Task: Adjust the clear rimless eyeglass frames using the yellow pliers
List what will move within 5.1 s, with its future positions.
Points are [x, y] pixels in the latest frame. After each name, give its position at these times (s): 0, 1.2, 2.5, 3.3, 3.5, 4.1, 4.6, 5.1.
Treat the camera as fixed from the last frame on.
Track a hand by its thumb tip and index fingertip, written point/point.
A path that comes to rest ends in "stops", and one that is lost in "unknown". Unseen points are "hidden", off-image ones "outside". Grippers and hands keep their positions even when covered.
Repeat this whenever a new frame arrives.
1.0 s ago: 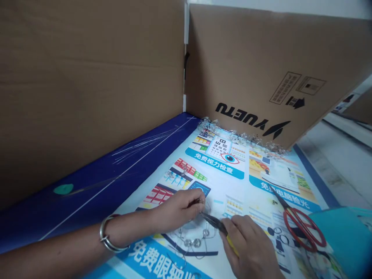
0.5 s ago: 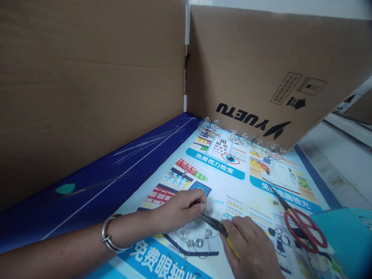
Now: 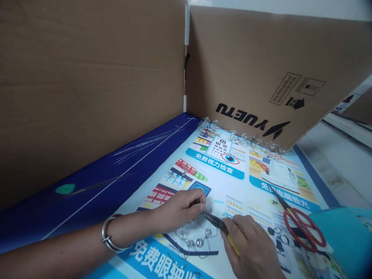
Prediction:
yellow-handled pliers: [224, 228] [223, 228] [234, 221] [234, 223] [232, 225] [234, 222] [229, 226] [229, 222]
wire frame with clear beads: [196, 231] [196, 230] [199, 227] [196, 222] [196, 223] [197, 229] [197, 228] [196, 225]
left hand: [205, 206]/[203, 210] [207, 206]/[203, 211] [206, 204]/[204, 208] [203, 200]/[203, 205] [202, 199]/[203, 205] [204, 210]/[205, 212] [204, 206]/[204, 208] [203, 206]/[204, 202]
right hand: [227, 232]/[224, 221] [226, 232]/[222, 220] [234, 229]/[231, 216] [233, 229]/[232, 217] [231, 230]/[229, 217] [232, 228]/[229, 219] [228, 230]/[225, 220] [227, 225]/[225, 218]

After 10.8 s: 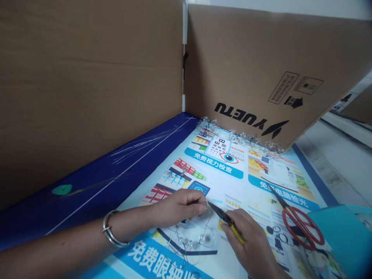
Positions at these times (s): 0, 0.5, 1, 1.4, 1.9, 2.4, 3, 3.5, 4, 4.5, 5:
yellow-handled pliers: [229, 221] [227, 224] [226, 223] [229, 221] [226, 222] [227, 222] [226, 223] [232, 221] [223, 226] stops
wire frame with clear beads: [195, 230] [189, 236] [189, 237] [194, 234] [194, 234] [192, 233] [192, 237] [192, 233] [193, 230] stops
left hand: [207, 208]/[202, 213] [206, 215]/[200, 221] [208, 217]/[202, 221] [207, 209]/[203, 215] [207, 207]/[202, 214] [205, 213]/[202, 216] [206, 216]/[204, 217] [205, 208]/[202, 212] [203, 203]/[201, 209] stops
right hand: [226, 225]/[224, 215] [226, 231]/[223, 219] [224, 231]/[221, 222] [227, 225]/[226, 216] [229, 226]/[225, 216] [225, 226]/[223, 217] [223, 226]/[220, 218] [228, 228]/[227, 213] [225, 233]/[222, 217] [225, 232]/[223, 218] [227, 230]/[223, 216]

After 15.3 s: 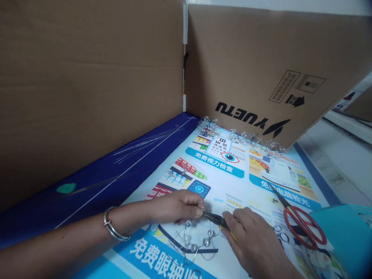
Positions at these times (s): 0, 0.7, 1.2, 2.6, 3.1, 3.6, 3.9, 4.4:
wire frame with clear beads: [198, 233] [198, 234] [198, 233] [197, 235] [197, 235] [198, 229] [199, 226] [201, 226]
left hand: [207, 214]/[202, 217] [206, 213]/[201, 217] [206, 212]/[201, 217] [205, 214]/[201, 219] [205, 214]/[200, 219] [204, 210]/[202, 212] stops

